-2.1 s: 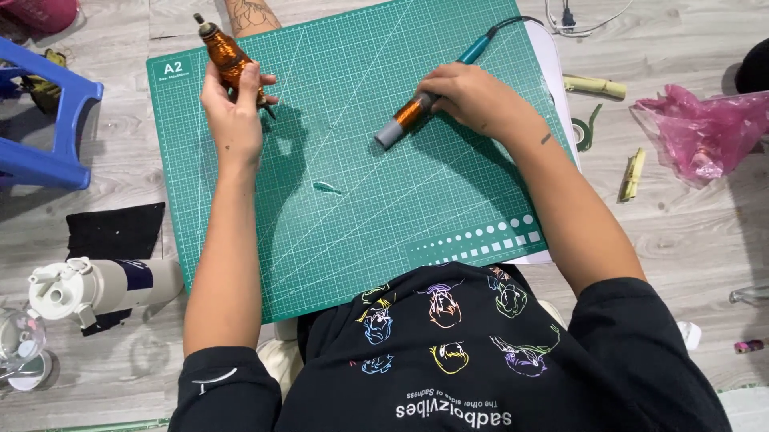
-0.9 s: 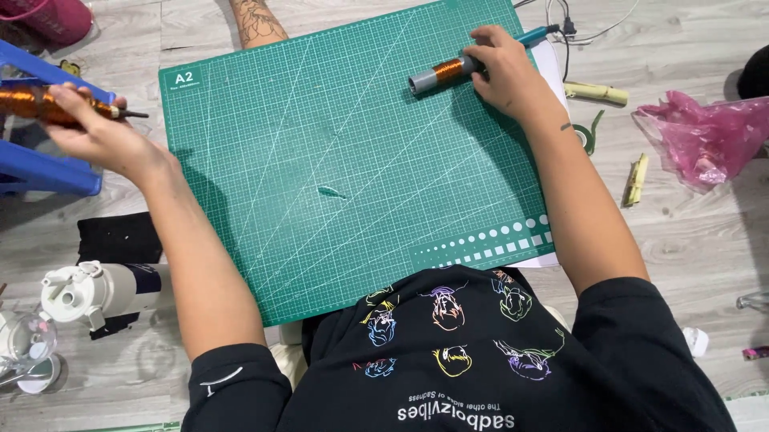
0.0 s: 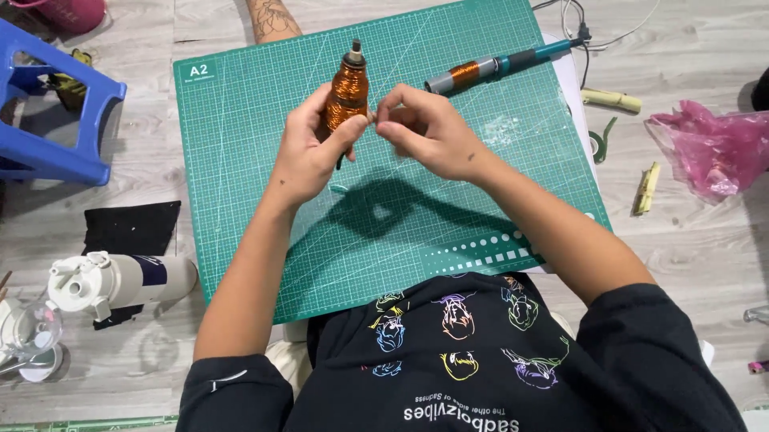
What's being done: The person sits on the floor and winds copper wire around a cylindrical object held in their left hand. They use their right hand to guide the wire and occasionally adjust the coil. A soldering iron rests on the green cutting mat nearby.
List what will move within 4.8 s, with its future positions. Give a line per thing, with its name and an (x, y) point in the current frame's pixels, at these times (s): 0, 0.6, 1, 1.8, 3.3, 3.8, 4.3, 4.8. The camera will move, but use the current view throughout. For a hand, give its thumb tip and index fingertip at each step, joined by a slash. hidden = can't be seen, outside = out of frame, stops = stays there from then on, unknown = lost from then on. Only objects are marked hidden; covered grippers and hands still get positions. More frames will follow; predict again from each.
tapered copper wire coil: (347, 98) (378, 150) (385, 183) (353, 122) (360, 109) (376, 144) (380, 154) (375, 132)
gray tube wound with copper wire: (463, 76) (463, 76) (463, 76) (463, 76) (472, 101) (477, 100) (461, 107) hidden
left hand: (366, 120)/(366, 95) (387, 179)/(388, 140) (381, 198)/(375, 163) (360, 137)/(349, 110) (371, 115)/(371, 133) (363, 155)/(361, 120) (385, 161)/(374, 137) (361, 150)/(355, 113)
right hand: (382, 125)/(382, 121) (409, 132)/(401, 126) (394, 133)/(399, 131) (386, 149)/(385, 150) (387, 136)/(379, 133) (403, 146)/(392, 148) (395, 148)/(395, 146) (402, 146)/(405, 143)

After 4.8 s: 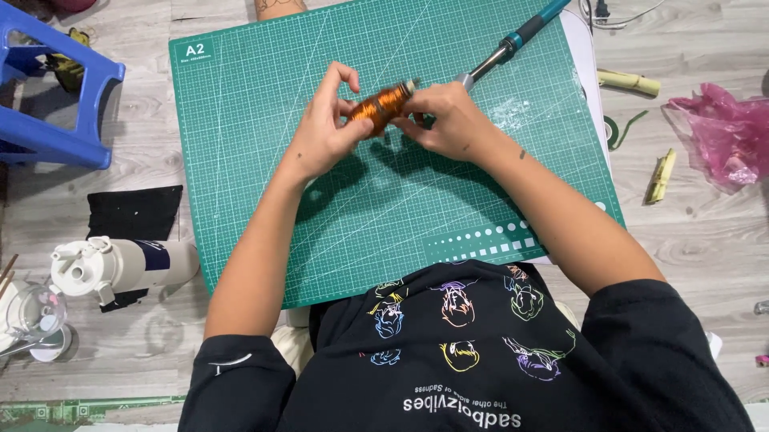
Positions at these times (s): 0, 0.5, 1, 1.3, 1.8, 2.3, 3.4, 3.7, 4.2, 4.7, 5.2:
tapered copper wire coil: (377, 110) (381, 130) (373, 96) (367, 85) (343, 78) (346, 79) (302, 62) (299, 62) (294, 63) (277, 57) (290, 47)
gray tube wound with copper wire: hidden hidden hidden hidden (443, 121) (443, 121) (443, 121) (431, 24) (417, 40) (429, 35) (464, 38)
teal soldering iron: (517, 40) (523, 47) (523, 47) (523, 47) (518, 48) (521, 42) (575, 21) outside (500, 18) (487, 28) (521, 30)
left hand: (363, 130)/(356, 90) (383, 143)/(377, 109) (388, 105)/(380, 109) (384, 97)/(375, 114) (359, 85)/(354, 107) (362, 85)/(357, 108) (318, 66)/(318, 89) (316, 65)/(317, 86) (309, 64)/(312, 88) (296, 57)/(299, 74) (314, 54)/(314, 64)
right hand: (406, 126)/(409, 123) (399, 117)/(401, 115) (396, 123)/(397, 122) (404, 112)/(395, 109) (530, 59)/(512, 36) (532, 53)/(519, 31) (584, 33)/(573, 17) (547, 7)/outside (509, 27)/(492, 4) (462, 45)/(454, 22) (409, 61)/(409, 7)

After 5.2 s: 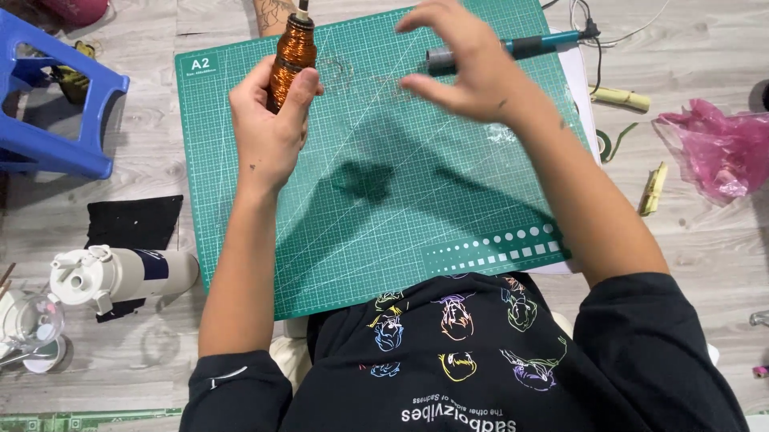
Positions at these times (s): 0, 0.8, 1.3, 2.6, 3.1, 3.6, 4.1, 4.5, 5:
tapered copper wire coil: (291, 66) (239, 61) (161, 60) (127, 44) (327, 77) (346, 123) (354, 139) (305, 104) (343, 149)
left hand: (314, 73)/(313, 82) (245, 53)/(261, 59) (153, 47)/(184, 69) (138, 37)/(159, 57) (348, 97)/(344, 85) (362, 148)/(357, 103) (361, 147)/(337, 113) (287, 120)/(270, 82) (343, 151)/(320, 125)
right hand: (406, 79)/(406, 28) (414, 136)/(375, 117) (449, 129)/(418, 140) (563, 164)/(574, 103) (370, 138)/(375, 104) (376, 135)/(385, 140) (364, 117)/(369, 114) (343, 146)/(344, 144) (359, 131)/(363, 128)

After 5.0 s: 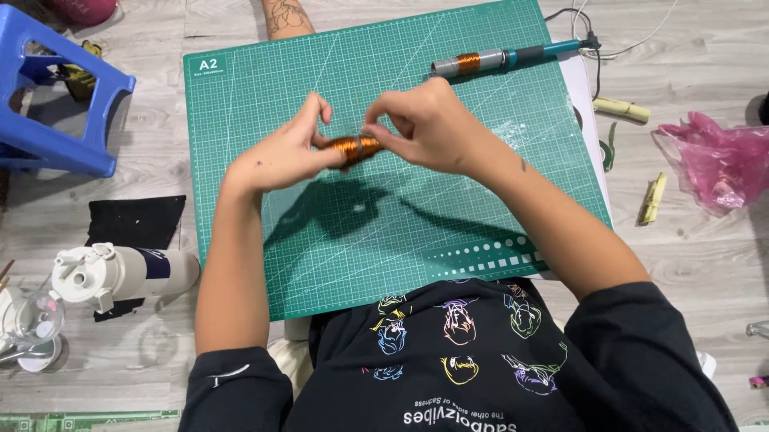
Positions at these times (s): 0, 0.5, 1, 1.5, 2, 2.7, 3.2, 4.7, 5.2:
tapered copper wire coil: (351, 149) (352, 127) (380, 170) (367, 113) (359, 94) (362, 95) (353, 94) (374, 110) (351, 88)
left hand: (351, 150)/(329, 124) (336, 141)/(329, 103) (366, 174)/(372, 145) (365, 131)/(376, 119) (372, 104)/(364, 89) (377, 107)/(361, 82) (359, 106)/(359, 90) (385, 122)/(381, 121) (358, 89)/(361, 87)
right hand: (368, 131)/(373, 128) (377, 156)/(381, 160) (394, 131)/(389, 130) (394, 128)/(383, 126) (400, 137)/(399, 136) (388, 123)/(399, 112) (391, 142)/(379, 133) (401, 117)/(385, 119) (399, 124)/(391, 87)

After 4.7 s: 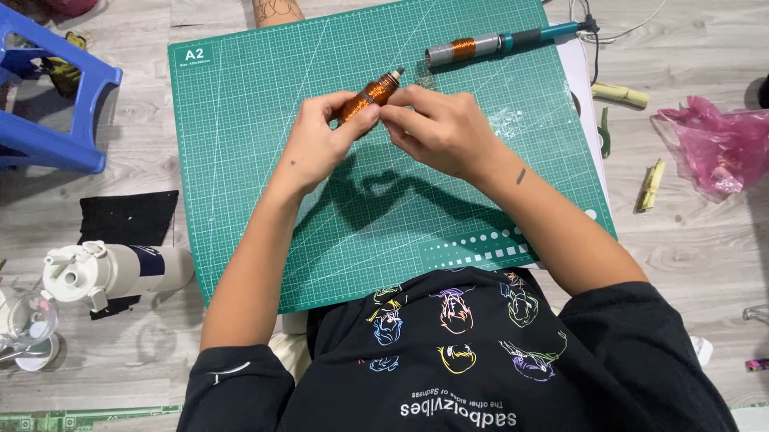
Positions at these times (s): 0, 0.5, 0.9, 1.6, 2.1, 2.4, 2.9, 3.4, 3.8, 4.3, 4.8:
tapered copper wire coil: (367, 100) (342, 77) (335, 74) (358, 89) (359, 89) (365, 93) (361, 94) (357, 98) (353, 110) (343, 106) (342, 107)
left hand: (378, 112)/(375, 111) (349, 77)/(353, 76) (345, 76)/(347, 73) (366, 90)/(370, 90) (365, 93)/(369, 91) (381, 102)/(374, 87) (390, 99)/(368, 84) (382, 105)/(376, 101) (382, 123)/(379, 120) (374, 121)/(369, 121) (370, 119)/(367, 119)
right hand: (395, 107)/(378, 110) (392, 114)/(383, 75) (389, 108)/(378, 77) (391, 120)/(398, 94) (413, 100)/(407, 84) (389, 111)/(392, 102) (388, 118)/(388, 114) (395, 118)/(395, 114) (397, 107)/(397, 105) (396, 130)/(396, 130) (396, 121)/(396, 120)

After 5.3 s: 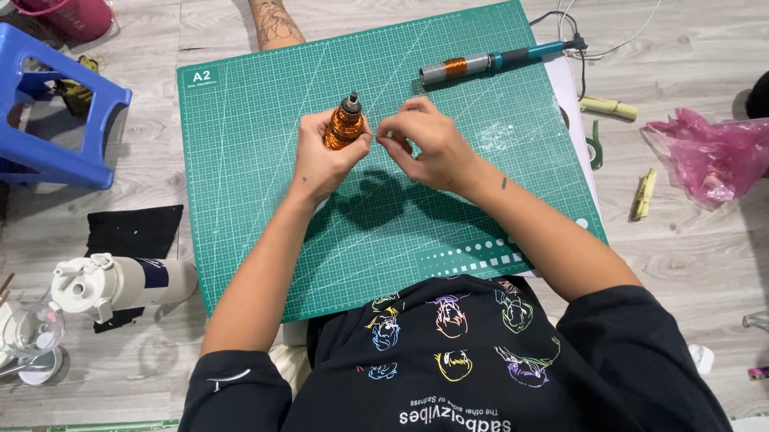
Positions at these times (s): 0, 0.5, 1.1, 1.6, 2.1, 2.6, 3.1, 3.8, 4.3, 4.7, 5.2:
tapered copper wire coil: (344, 126) (344, 127) (331, 112) (337, 112) (344, 103) (353, 106) (347, 104) (325, 99) (330, 98) (328, 97) (320, 92)
left hand: (369, 139)/(369, 138) (367, 141)/(369, 138) (361, 129)/(356, 125) (341, 117)/(352, 106) (350, 110)/(359, 105) (355, 108)/(367, 112) (367, 113)/(370, 110) (340, 98)/(349, 100) (344, 101)/(352, 99) (346, 102)/(348, 101) (342, 99)/(342, 100)
right hand: (384, 133)/(375, 134) (386, 139)/(380, 140) (390, 127)/(382, 128) (396, 118)/(381, 116) (397, 126)/(369, 118) (391, 129)/(368, 122) (386, 133)/(372, 120) (387, 125)/(387, 111) (392, 120)/(387, 109) (393, 115)/(385, 110) (402, 115)/(392, 110)

